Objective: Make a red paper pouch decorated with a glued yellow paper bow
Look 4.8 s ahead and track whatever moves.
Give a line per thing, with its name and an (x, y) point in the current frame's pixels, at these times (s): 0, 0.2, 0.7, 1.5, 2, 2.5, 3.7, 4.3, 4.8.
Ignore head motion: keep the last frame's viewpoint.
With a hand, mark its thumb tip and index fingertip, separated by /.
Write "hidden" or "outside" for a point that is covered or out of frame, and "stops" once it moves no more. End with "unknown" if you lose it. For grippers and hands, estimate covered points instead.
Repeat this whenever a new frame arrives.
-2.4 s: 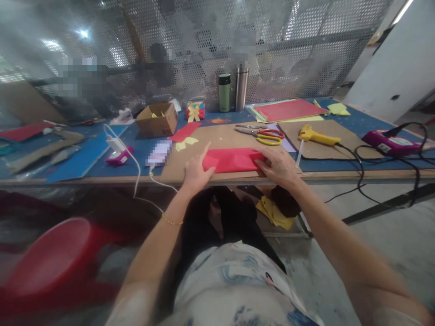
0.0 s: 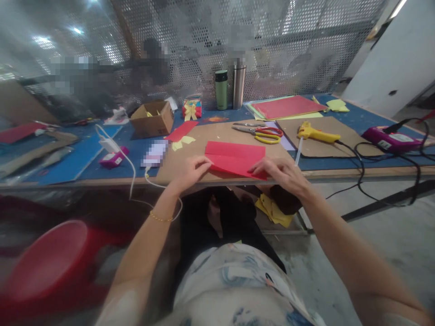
left hand: (211, 165)/(213, 169) (215, 171)/(217, 171) (212, 172)/(216, 174) (217, 162)/(214, 166) (216, 159)/(213, 162) (217, 159)/(212, 161) (217, 163)/(228, 159) (218, 161)/(225, 157) (218, 160)/(224, 157)
right hand: (258, 161)/(252, 174) (247, 158)/(240, 162) (245, 146)/(242, 146) (253, 149)/(250, 161) (248, 156)/(253, 166) (247, 161)/(252, 161) (255, 161)/(243, 161) (253, 172)/(250, 166) (252, 172)/(254, 165)

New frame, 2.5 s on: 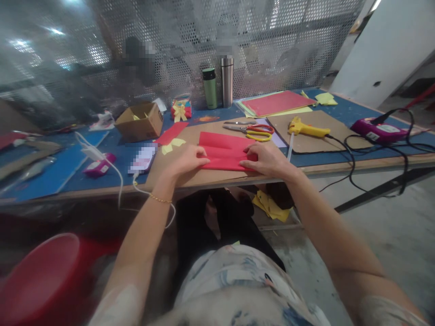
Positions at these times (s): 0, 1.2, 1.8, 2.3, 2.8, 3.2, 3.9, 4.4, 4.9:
left hand: (209, 162)/(203, 164) (209, 165)/(220, 161) (210, 164)/(218, 159) (210, 162)/(216, 158) (210, 163)/(216, 158) (210, 164)/(217, 158) (210, 164)/(217, 159) (209, 163)/(217, 159) (197, 167)/(202, 156)
right hand: (239, 162)/(245, 161) (247, 162)/(236, 162) (245, 173)/(243, 166) (245, 173)/(247, 166) (246, 173)/(249, 167) stops

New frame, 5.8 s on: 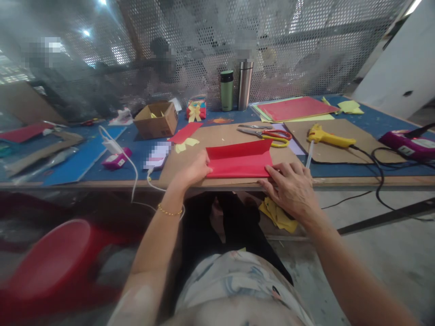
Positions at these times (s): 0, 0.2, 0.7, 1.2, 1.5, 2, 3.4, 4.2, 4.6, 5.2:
left hand: (208, 171)/(209, 165) (208, 171)/(207, 164) (203, 169)/(212, 175) (222, 186)/(210, 179) (226, 185)/(221, 169) (232, 191)/(238, 167) (225, 195)/(223, 170) (241, 197)/(236, 170) (230, 196)/(226, 171) (228, 195)/(234, 171)
right hand: (260, 179)/(265, 169) (260, 179)/(266, 169) (260, 179)/(266, 168) (263, 177)/(266, 169) (260, 178)/(268, 174) (252, 191)/(248, 170) (247, 190)/(242, 172) (247, 190)/(244, 173) (247, 190)/(242, 171) (267, 187)/(259, 177)

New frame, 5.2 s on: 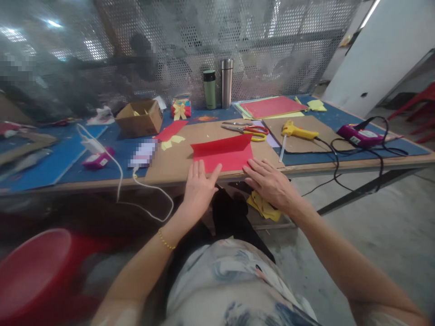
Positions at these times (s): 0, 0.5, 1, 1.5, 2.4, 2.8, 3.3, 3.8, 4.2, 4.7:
left hand: (215, 188)/(219, 165) (223, 182)/(215, 163) (228, 166)/(218, 162) (229, 167)/(218, 162) (238, 166)/(229, 162) (233, 167)/(227, 169) (212, 171)/(209, 175) (197, 173)/(192, 176) (190, 167)/(188, 165) (223, 184)/(223, 162)
right hand: (248, 178)/(241, 170) (241, 161)/(250, 169) (237, 169)/(249, 170) (252, 169)/(263, 173) (242, 167)/(250, 171) (241, 167)/(251, 171) (241, 167)/(252, 172) (242, 167)/(252, 172) (241, 167)/(252, 171) (224, 174)/(227, 165)

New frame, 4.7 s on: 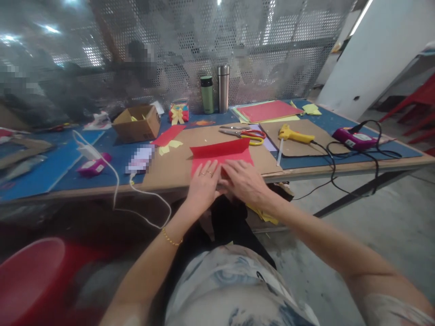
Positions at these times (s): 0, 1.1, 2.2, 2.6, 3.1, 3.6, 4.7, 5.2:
creased red paper sheet: (222, 157) (219, 159) (223, 168) (232, 167) (231, 167) (228, 167) (224, 166) (223, 161)
left hand: (222, 189)/(221, 167) (204, 191)/(193, 168) (203, 169)/(199, 165) (214, 184)/(217, 172) (218, 197)/(223, 160) (219, 166)/(208, 178) (204, 180)/(206, 178) (205, 167)/(204, 170)
right hand: (223, 178)/(225, 170) (226, 171)/(227, 165) (244, 175)/(237, 177) (252, 178)/(243, 173) (243, 185)/(233, 167) (242, 183)/(233, 169) (244, 183)/(233, 170) (249, 166)/(241, 166)

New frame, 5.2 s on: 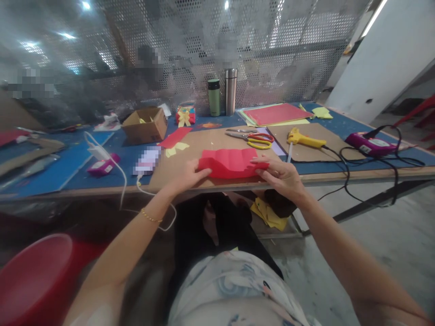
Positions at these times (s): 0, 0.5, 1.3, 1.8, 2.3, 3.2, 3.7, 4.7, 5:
creased red paper sheet: (230, 164) (230, 158) (229, 162) (227, 163) (227, 163) (226, 163) (224, 159) (226, 154) (225, 152)
left hand: (212, 170)/(210, 173) (207, 156)/(202, 162) (207, 159)/(210, 157) (207, 163)/(196, 158) (209, 164)/(202, 164) (208, 163)/(202, 164) (205, 155)/(201, 159) (205, 151)/(201, 147) (206, 151)/(200, 148)
right hand: (257, 170)/(249, 170) (250, 152)/(252, 157) (250, 156)/(249, 158) (250, 157)/(249, 158) (250, 158)/(249, 158) (249, 158)/(249, 159) (248, 157)/(248, 156) (253, 149)/(260, 152) (253, 151)/(261, 152)

